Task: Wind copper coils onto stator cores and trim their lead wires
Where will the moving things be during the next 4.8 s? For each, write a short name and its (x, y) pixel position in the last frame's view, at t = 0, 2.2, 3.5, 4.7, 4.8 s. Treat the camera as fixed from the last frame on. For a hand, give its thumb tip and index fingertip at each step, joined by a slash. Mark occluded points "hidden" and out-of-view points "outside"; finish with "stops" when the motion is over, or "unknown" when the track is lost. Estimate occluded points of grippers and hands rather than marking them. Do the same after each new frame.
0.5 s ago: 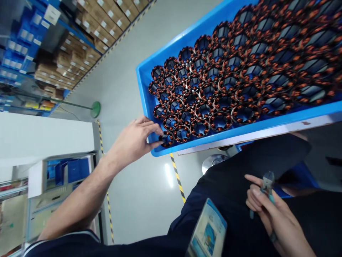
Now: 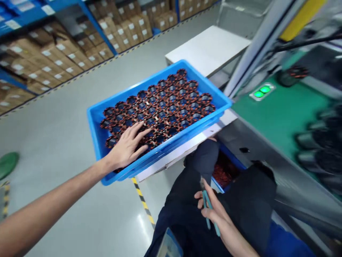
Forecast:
light-blue-handled wire cutters: (206, 198) outside stops
left hand: (147, 145)/(151, 130) (268, 123)/(277, 122) (287, 130)/(278, 132) (294, 131)/(283, 132) (291, 130)/(282, 132)
right hand: (202, 203)/(200, 179) outside outside outside outside

